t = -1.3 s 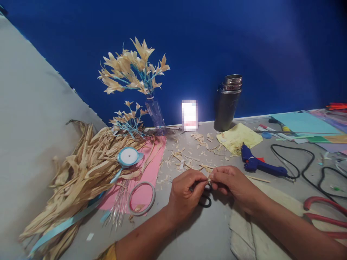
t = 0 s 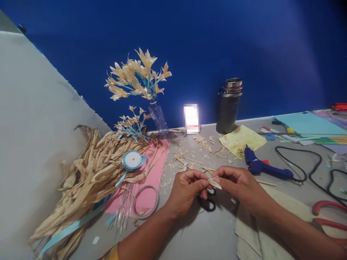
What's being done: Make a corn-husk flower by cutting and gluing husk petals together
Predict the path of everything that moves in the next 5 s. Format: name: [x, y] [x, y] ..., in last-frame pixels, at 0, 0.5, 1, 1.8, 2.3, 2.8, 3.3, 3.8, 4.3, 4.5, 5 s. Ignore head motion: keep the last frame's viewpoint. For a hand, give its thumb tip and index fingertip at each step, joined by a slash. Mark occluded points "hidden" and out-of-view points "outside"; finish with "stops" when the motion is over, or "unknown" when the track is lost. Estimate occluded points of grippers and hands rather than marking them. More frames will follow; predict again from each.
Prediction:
small corn-husk flower on thin stem: [213, 183] [213, 184] [207, 177] [210, 180] [201, 172] [211, 182] [209, 182] [210, 182] [212, 183] [213, 184] [211, 180]
left hand: [212, 181]/[208, 184] [212, 180]/[209, 185] [204, 174]/[201, 177] [209, 179]/[204, 180] [203, 173]/[203, 176] [211, 183]/[209, 183] [211, 183]/[202, 179] [210, 183]/[203, 181] [212, 182]/[211, 182] [215, 187]/[212, 184] [208, 181]/[207, 185]
right hand: [211, 178]/[213, 186] [212, 178]/[214, 187] [214, 171]/[215, 186] [215, 178]/[218, 189] [217, 178]/[220, 188] [215, 177]/[218, 189] [212, 185]/[212, 185] [218, 184]/[215, 189] [223, 183]/[217, 190] [223, 183]/[217, 190] [222, 178]/[217, 175]

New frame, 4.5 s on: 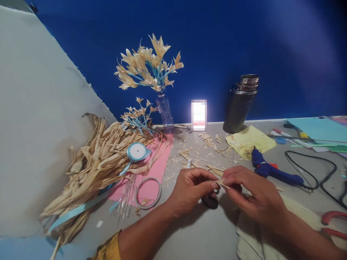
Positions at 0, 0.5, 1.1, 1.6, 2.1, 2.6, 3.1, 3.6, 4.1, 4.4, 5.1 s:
small corn-husk flower on thin stem: [220, 182] [217, 178] [215, 177] [218, 184] [219, 193] [220, 188] stops
left hand: [222, 185]/[218, 182] [215, 178]/[213, 182] [216, 178]/[212, 180] [218, 186]/[216, 186] [221, 197]/[216, 190] [219, 189]/[216, 188] [221, 192]/[216, 193] [221, 194]/[217, 193] [222, 192]/[216, 193] [221, 195]/[216, 194] [219, 194]/[216, 195]
right hand: [230, 182]/[224, 189] [230, 177]/[225, 173] [216, 181]/[220, 186] [220, 184]/[223, 190] [218, 185]/[223, 189] [223, 181]/[224, 187] [219, 186]/[221, 193] [218, 188]/[220, 194] [220, 187]/[219, 192] [222, 189]/[220, 194] [220, 192]/[221, 197]

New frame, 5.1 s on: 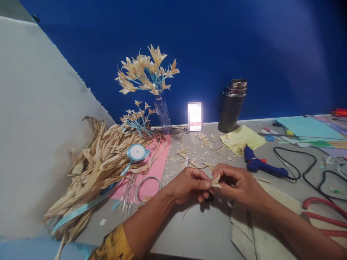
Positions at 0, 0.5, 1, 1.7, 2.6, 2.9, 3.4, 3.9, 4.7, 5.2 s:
small corn-husk flower on thin stem: [215, 182] [213, 181] [215, 182] [203, 170] [204, 167] [202, 165] [204, 158] [227, 134] [222, 144] [224, 144]
blue hot glue gun: [261, 165] [261, 165] [261, 165] [261, 165] [261, 165] [261, 165] [258, 162] [278, 150] [271, 149] [268, 150]
left hand: [213, 186]/[211, 188] [215, 187]/[208, 185] [215, 185]/[209, 183] [210, 173]/[203, 172] [209, 172]/[201, 172] [206, 169]/[199, 170] [208, 161]/[201, 163] [235, 134]/[226, 137] [229, 146]/[224, 149] [229, 147]/[222, 149]
right hand: [215, 185]/[215, 189] [213, 182]/[217, 182] [216, 183]/[219, 183] [218, 167]/[214, 172] [250, 143]/[245, 143] [249, 153]/[248, 152] [273, 171]/[258, 163] [271, 160]/[262, 154] [259, 159]/[250, 160] [257, 158]/[252, 161]

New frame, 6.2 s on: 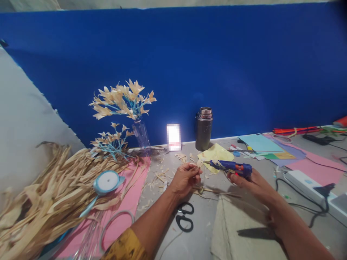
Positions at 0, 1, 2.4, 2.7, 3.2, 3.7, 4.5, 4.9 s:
small corn-husk flower on thin stem: [198, 165] [198, 170] [186, 182] [183, 182] [184, 180] [183, 184] [172, 176] [174, 175]
blue hot glue gun: [231, 168] [230, 180] stops
left hand: [200, 168]/[195, 170] [198, 171]/[197, 173] [186, 182]/[186, 186] [186, 184]/[186, 187] [184, 181]/[183, 187] [183, 179]/[181, 185] [173, 172]/[172, 175] [176, 173]/[175, 178]
right hand: [227, 174]/[228, 179] [201, 174]/[200, 178] [189, 185]/[186, 188] [189, 186]/[186, 187] [189, 188]/[183, 185] [188, 187]/[183, 184] [192, 157]/[192, 157] [187, 154]/[189, 158]

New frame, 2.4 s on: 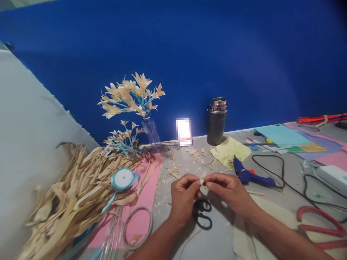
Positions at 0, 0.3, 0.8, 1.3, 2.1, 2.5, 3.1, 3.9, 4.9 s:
small corn-husk flower on thin stem: [203, 181] [200, 181] [200, 179] [199, 182] [186, 174] [189, 173] [202, 181] [203, 184] [210, 189]
small cut husk petal: hidden hidden hidden hidden [203, 153] [201, 156] [207, 178] [210, 181] hidden
left hand: [203, 180]/[202, 185] [202, 182]/[202, 186] [200, 179]/[200, 185] [199, 177]/[196, 182] [188, 169]/[186, 173] [191, 171]/[189, 175] [206, 183]/[202, 184] [206, 183]/[204, 186] [211, 190]/[207, 192]
right hand: [206, 184]/[203, 186] [206, 184]/[202, 186] [207, 186]/[199, 183] [206, 185]/[199, 182] [204, 153]/[204, 152] [200, 150]/[202, 154] [208, 176]/[209, 177] [211, 182]/[212, 182] [214, 195]/[203, 177]

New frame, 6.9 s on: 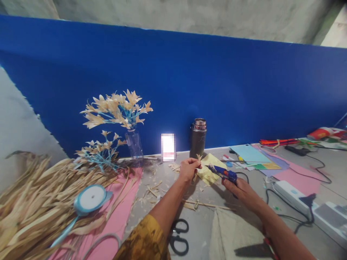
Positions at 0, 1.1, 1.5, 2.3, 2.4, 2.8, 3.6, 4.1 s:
small corn-husk flower on thin stem: [199, 159] [199, 160] [198, 159] [201, 158] [203, 159] [216, 171] [212, 184] [215, 188]
blue hot glue gun: [225, 174] [225, 174] [227, 173] [225, 181] [225, 184] [228, 191] stops
left hand: [203, 162]/[200, 164] [203, 161]/[200, 164] [202, 161]/[200, 163] [204, 161]/[201, 164] [207, 162]/[203, 164] [217, 171]/[215, 172] [212, 186]/[212, 188] [213, 187]/[214, 192]
right hand: [222, 180]/[226, 189] [223, 180]/[232, 191] [224, 179]/[231, 191] [222, 186]/[223, 188] [225, 192]/[222, 186] [219, 170]/[223, 177] [218, 169]/[215, 173] [225, 173]/[224, 176]

